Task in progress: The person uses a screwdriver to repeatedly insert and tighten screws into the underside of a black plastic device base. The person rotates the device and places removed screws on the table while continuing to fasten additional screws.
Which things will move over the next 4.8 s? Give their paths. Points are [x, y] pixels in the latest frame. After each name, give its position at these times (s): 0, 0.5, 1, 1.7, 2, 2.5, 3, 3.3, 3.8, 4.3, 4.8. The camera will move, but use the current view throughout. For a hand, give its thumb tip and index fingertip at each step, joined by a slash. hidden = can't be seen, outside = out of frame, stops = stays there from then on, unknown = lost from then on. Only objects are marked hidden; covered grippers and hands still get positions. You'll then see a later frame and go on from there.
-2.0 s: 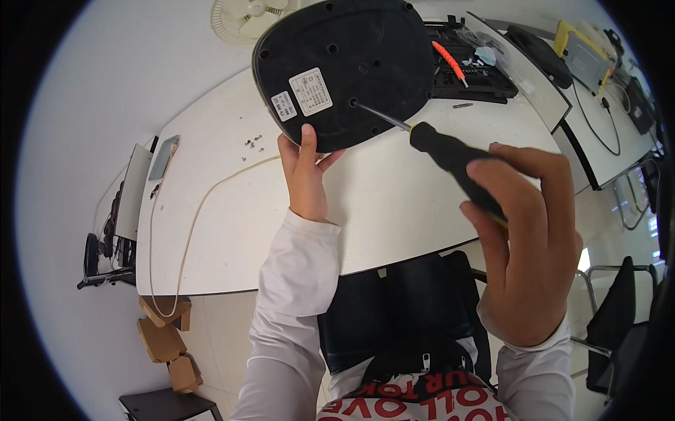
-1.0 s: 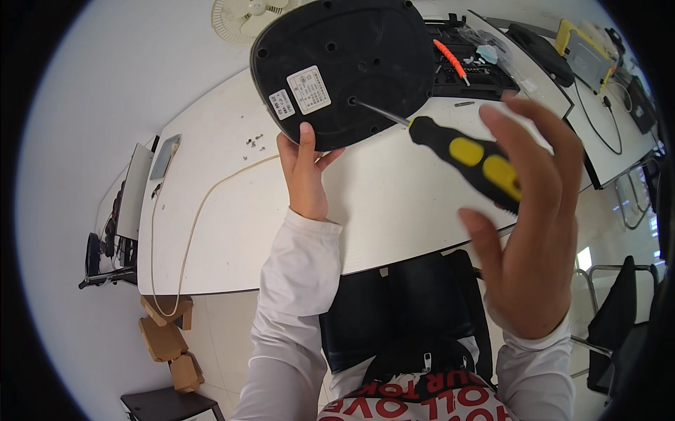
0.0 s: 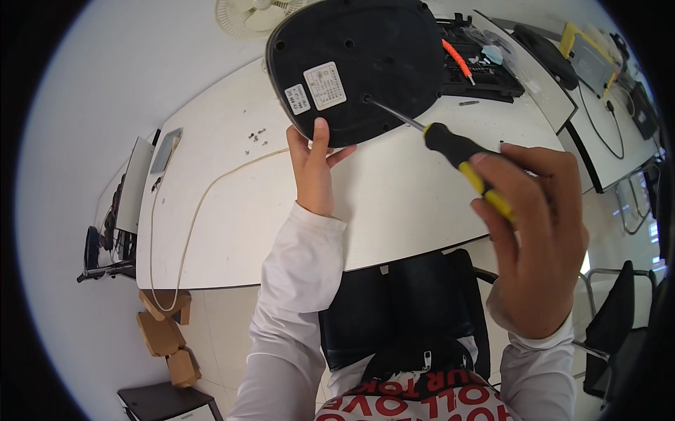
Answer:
white fan body with black base: [354, 69] [374, 80] [383, 88] [389, 96] [388, 97] [380, 100] stops
black and yellow screwdriver: [451, 147] [475, 157] [479, 168] [470, 186] [473, 182] [474, 188] [483, 190] [488, 188] [489, 188] [483, 205] [480, 244]
left hand: [321, 117]/[320, 118] [356, 123]/[340, 126] [367, 133]/[347, 136] [375, 142]/[350, 140] [376, 144]/[350, 141] [316, 159]/[314, 133] [246, 162]/[242, 151] [254, 158]/[250, 152] [254, 155]/[253, 154] [253, 154]/[253, 153] [257, 149]/[258, 147]
right hand: [495, 195]/[493, 143] [514, 202]/[524, 171] [515, 214]/[521, 182] [490, 233]/[512, 186] [497, 234]/[515, 186] [502, 239]/[524, 186] [503, 249]/[524, 198] [514, 231]/[526, 205] [527, 221]/[519, 212] [518, 246]/[497, 244] [506, 288]/[504, 247]

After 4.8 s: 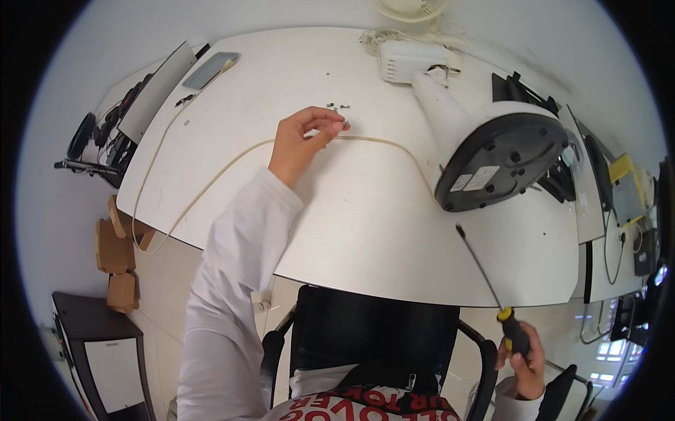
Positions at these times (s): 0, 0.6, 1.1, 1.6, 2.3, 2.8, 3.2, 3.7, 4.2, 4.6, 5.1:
white fan body with black base: [499, 160] [499, 160] [499, 160] [499, 160] [499, 160] [499, 160] [499, 160] [500, 157] [505, 90] [509, 96] [513, 104]
black and yellow screwdriver: [503, 312] [494, 298] [505, 292] [502, 301] [499, 305] [498, 308] [497, 307] [517, 311] [522, 305] [533, 281] [533, 258]
short silver screw: [343, 123] [326, 120] stops
small silver screw: [342, 122] [342, 122] [340, 119] [445, 223] [455, 231] [442, 239] [442, 230] [460, 225] [458, 191] [468, 162] [454, 155]
left hand: [339, 125]/[338, 123] [327, 124]/[325, 118] [336, 118]/[336, 114] [433, 223]/[444, 211] [446, 232]/[456, 225] [435, 239]/[445, 235] [442, 238]/[450, 220] [446, 197]/[437, 170] [438, 95]/[430, 106] [439, 100]/[443, 114] [455, 111]/[457, 123]
right hand: [514, 355]/[517, 320] [504, 342]/[510, 311] [513, 338]/[522, 307] [515, 346]/[527, 316] [511, 351]/[523, 320] [520, 351]/[532, 323] [518, 352]/[531, 325] [527, 357]/[543, 330] [523, 358]/[552, 332] [537, 341]/[565, 320] [547, 330]/[579, 300]

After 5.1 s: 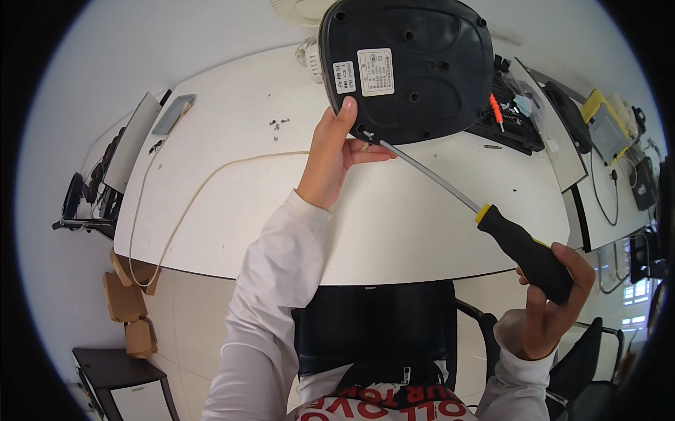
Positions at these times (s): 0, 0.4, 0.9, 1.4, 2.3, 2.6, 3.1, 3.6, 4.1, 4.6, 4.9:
white fan body with black base: [406, 67] [409, 70] [412, 72] [413, 75] [435, 117] [435, 124] stops
black and yellow screwdriver: [482, 214] [468, 206] [462, 201] [440, 217] [476, 230] [475, 243] [478, 250] [475, 251] [471, 252] [467, 252] [463, 251]
left hand: [351, 95]/[374, 105] [353, 96]/[374, 108] [351, 102]/[373, 110] [352, 103]/[375, 112] [405, 164]/[385, 166] [412, 176]/[387, 172] [409, 190]/[397, 170] [409, 191]/[395, 173] [406, 193]/[394, 175] [403, 195]/[389, 173] [403, 193]/[389, 172]
right hand: [522, 289]/[556, 248] [504, 279]/[546, 241] [492, 280]/[542, 235] [467, 299]/[490, 264] [504, 282]/[515, 256] [488, 296]/[513, 258] [497, 282]/[507, 271] [489, 291]/[506, 269] [481, 297]/[499, 271] [499, 283]/[492, 273] [478, 292]/[489, 267]

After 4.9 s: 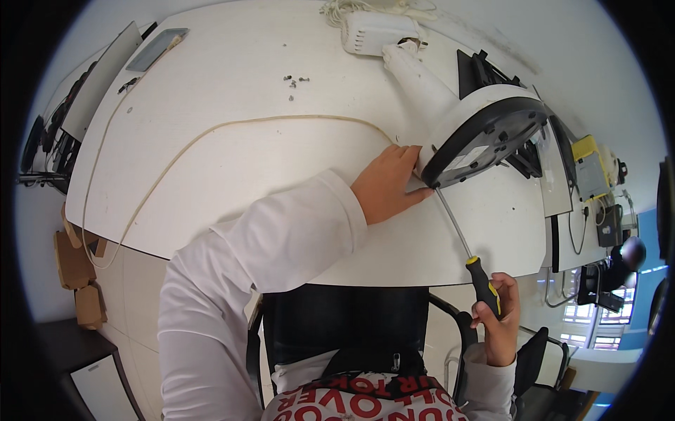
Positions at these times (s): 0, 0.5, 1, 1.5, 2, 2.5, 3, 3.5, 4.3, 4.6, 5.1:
left hand: [428, 193]/[417, 168] [429, 193]/[418, 167] [428, 191]/[420, 163] [430, 192]/[421, 169] [430, 193]/[413, 170] [428, 190]/[410, 167] [427, 189]/[409, 166] [427, 192]/[413, 163] [284, 86]/[289, 82] [290, 89]/[292, 84] [294, 87]/[295, 81]
right hand: [485, 300]/[492, 277] [485, 300]/[494, 274] [490, 297]/[501, 274] [490, 302]/[492, 279] [488, 295]/[484, 277] [480, 297]/[484, 277] [489, 294]/[480, 277] [500, 290]/[482, 281] [495, 293]/[480, 279] [496, 292]/[469, 285] [488, 298]/[477, 280]

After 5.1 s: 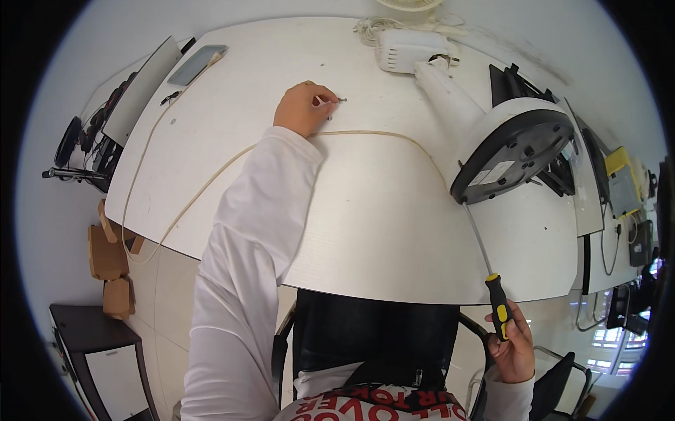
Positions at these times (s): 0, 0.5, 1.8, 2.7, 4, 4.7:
black and yellow screwdriver: [493, 277] [480, 278] [469, 276] [477, 306] [479, 324] [473, 321]
small silver screw: [334, 103] [366, 94] [487, 223] [490, 223] [491, 249] [503, 247]
left hand: [332, 106]/[333, 100] [351, 98]/[350, 89] [452, 218]/[459, 199] [458, 214]/[460, 202] [445, 241]/[449, 231] [457, 227]/[458, 224]
right hand: [513, 319]/[505, 300] [509, 312]/[480, 306] [491, 316]/[459, 319] [491, 354]/[476, 346] [480, 371]/[511, 342] [496, 365]/[483, 347]

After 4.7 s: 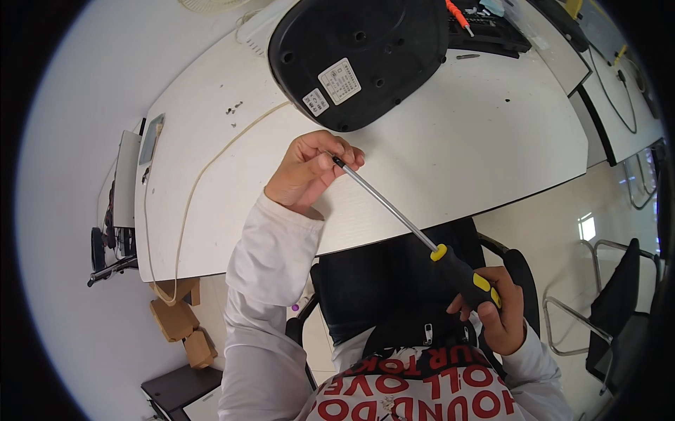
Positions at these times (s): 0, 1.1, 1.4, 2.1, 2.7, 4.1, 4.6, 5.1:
white fan body with black base: [358, 53] [356, 52] [353, 50] [353, 51] [352, 50] [354, 47] [361, 49] [381, 47]
black and yellow screwdriver: [437, 250] [477, 178] [468, 169] [467, 166] [462, 160] [466, 149] [463, 149] [469, 158]
small silver screw: [333, 158] [403, 107] [399, 102] [402, 101] [406, 99] hidden hidden hidden
left hand: [320, 160]/[337, 154] [335, 126]/[310, 116] [351, 118]/[330, 109] [347, 111]/[332, 109] [344, 107]/[331, 108] [343, 106]/[331, 110] [351, 114]/[337, 111] [353, 137]/[336, 108]
right hand: [481, 303]/[471, 278] [508, 224]/[514, 208] [497, 216]/[506, 199] [496, 212]/[508, 195] [485, 209]/[504, 182] [503, 199]/[515, 173] [500, 198]/[516, 167] [500, 208]/[522, 170]

